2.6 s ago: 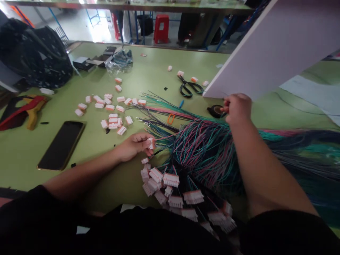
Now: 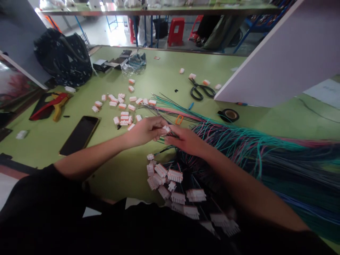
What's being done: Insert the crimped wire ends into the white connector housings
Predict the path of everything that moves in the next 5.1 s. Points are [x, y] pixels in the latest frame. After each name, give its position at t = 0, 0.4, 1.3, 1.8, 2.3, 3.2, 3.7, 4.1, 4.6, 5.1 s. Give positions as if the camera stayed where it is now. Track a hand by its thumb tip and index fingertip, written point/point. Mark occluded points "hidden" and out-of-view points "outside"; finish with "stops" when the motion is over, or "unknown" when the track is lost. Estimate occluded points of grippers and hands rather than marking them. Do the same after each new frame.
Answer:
white connector housing: [166, 130] [184, 111] [202, 115] [201, 118] [198, 116] [196, 117] [195, 116] [197, 115] [200, 113] [200, 112]
black tape roll: [229, 115] [229, 115] [229, 115] [229, 115] [231, 115] [234, 108] [208, 125] [204, 135] hidden hidden
thin crimped wire: [172, 133] [186, 121] hidden hidden hidden hidden hidden hidden hidden hidden
left hand: [168, 131]/[167, 130] [184, 114]/[186, 115] [196, 129]/[195, 124] [192, 131]/[191, 131] [192, 129]/[188, 128] [192, 129]/[188, 126] [190, 128]/[186, 124] [191, 128]/[188, 124] [193, 130]/[192, 125] [197, 127]/[196, 125]
right hand: [164, 138]/[161, 133] [180, 128]/[180, 138] [199, 111]/[199, 118] [236, 106]/[230, 105] [231, 116]/[227, 111] [241, 106]/[238, 99] [211, 123]/[209, 120] [202, 121]/[199, 124] [190, 125]/[185, 124] [198, 123]/[188, 115]

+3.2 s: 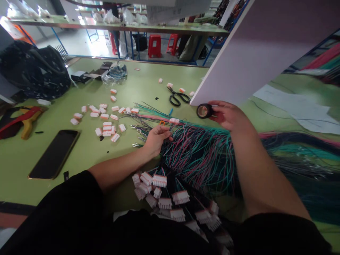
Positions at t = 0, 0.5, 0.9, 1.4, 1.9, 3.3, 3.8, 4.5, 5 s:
white connector housing: [174, 121] [173, 120] [175, 119] [177, 118] [176, 117] [173, 126] [185, 119] [172, 120] [167, 118]
black tape roll: [204, 111] [184, 128] [182, 136] hidden hidden [166, 129] [165, 127] [177, 131] hidden
right hand: [209, 109]/[206, 103] [186, 125]/[184, 123] [179, 124]/[176, 127] [169, 128]/[165, 128] [175, 127]/[167, 119] [174, 129]/[174, 129] [174, 125]/[174, 128] [175, 135]/[174, 129] [174, 130]/[172, 130]

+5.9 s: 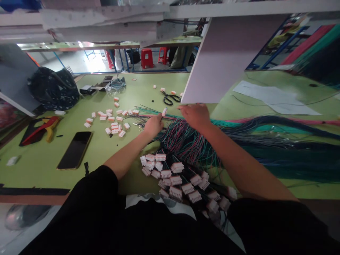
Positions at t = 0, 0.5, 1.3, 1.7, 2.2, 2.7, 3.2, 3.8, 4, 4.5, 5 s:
white connector housing: [164, 112] [167, 144] [166, 162] stops
white connector housing: [122, 133] [122, 133] [122, 133] [129, 133] [139, 132] [140, 133] [139, 133] [141, 135] [140, 134] [140, 140] [140, 140]
green crimped wire: hidden hidden hidden [145, 136] [145, 135] [145, 137] [145, 137] [145, 138] [147, 136] [148, 142] [148, 142]
left hand: [159, 122]/[161, 120] [160, 137]/[160, 139] unknown
right hand: [180, 111]/[177, 111] [188, 109]/[191, 107] [148, 139]/[147, 141] [149, 137]/[147, 137] [147, 134]/[148, 136] [149, 136]/[150, 137] [148, 137]/[149, 139] [146, 137]/[147, 140] [150, 130]/[150, 133] [153, 134]/[154, 134] [157, 130]/[155, 131]

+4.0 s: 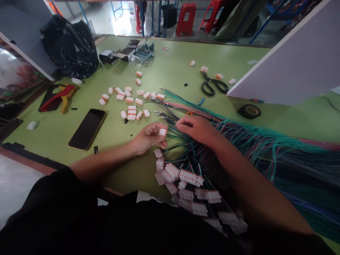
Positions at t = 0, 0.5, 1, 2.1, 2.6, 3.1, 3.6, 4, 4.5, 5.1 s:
white connector housing: [163, 132] [161, 140] [162, 140] [163, 142] [162, 137] [161, 134] [161, 135] [161, 135] [161, 138] [162, 141]
green crimped wire: [171, 137] [171, 145] [170, 146] hidden hidden hidden hidden hidden hidden hidden
green crimped wire: hidden hidden hidden [182, 132] [177, 134] [168, 138] [168, 139] [166, 138] [166, 141] [173, 144]
left hand: [167, 138]/[166, 130] [166, 145]/[165, 138] [164, 144]/[165, 138] [166, 147]/[167, 141] [166, 141]/[165, 134] [164, 139]/[163, 132] [166, 140]/[163, 133] [166, 139]/[163, 134] [167, 143]/[164, 136] [167, 145]/[165, 139]
right hand: [176, 128]/[175, 131] [178, 132]/[178, 132] [185, 128]/[181, 128] [188, 132]/[186, 134] [182, 135]/[179, 135] [173, 138]/[171, 141] [172, 138]/[172, 142] [168, 139]/[168, 142] [168, 140]/[167, 145] [185, 128]/[182, 128]

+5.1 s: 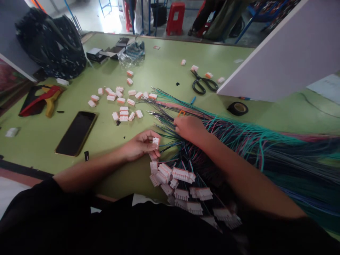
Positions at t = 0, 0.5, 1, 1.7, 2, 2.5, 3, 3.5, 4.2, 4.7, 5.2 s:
thin crimped wire: hidden hidden hidden hidden [175, 129] [175, 125] [164, 135] [161, 138] [160, 140] [162, 142] hidden
right hand: [178, 127]/[175, 127] [181, 124]/[176, 124] [180, 126]/[177, 128] [184, 130]/[183, 131] [179, 127]/[177, 128] [177, 126]/[176, 126] [169, 136]/[167, 139] [167, 138]/[165, 140] [163, 141]/[162, 142] [164, 138]/[164, 142] [173, 118]/[171, 120]

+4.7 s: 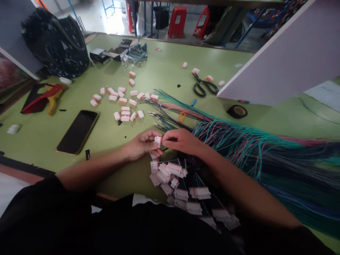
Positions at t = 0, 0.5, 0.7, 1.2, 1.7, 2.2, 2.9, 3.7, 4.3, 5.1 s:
dark crimped wire: hidden [170, 118] [178, 114] [165, 135] [163, 139] [163, 139] [162, 139] [163, 139] [162, 138] hidden
right hand: [165, 138]/[165, 142] [175, 119]/[172, 121] [180, 116]/[179, 116] [169, 135]/[168, 138] [169, 138]/[169, 142] [167, 139]/[169, 143] [165, 138]/[166, 143] [166, 136]/[167, 142] [165, 139]/[165, 143] [153, 126]/[149, 128]

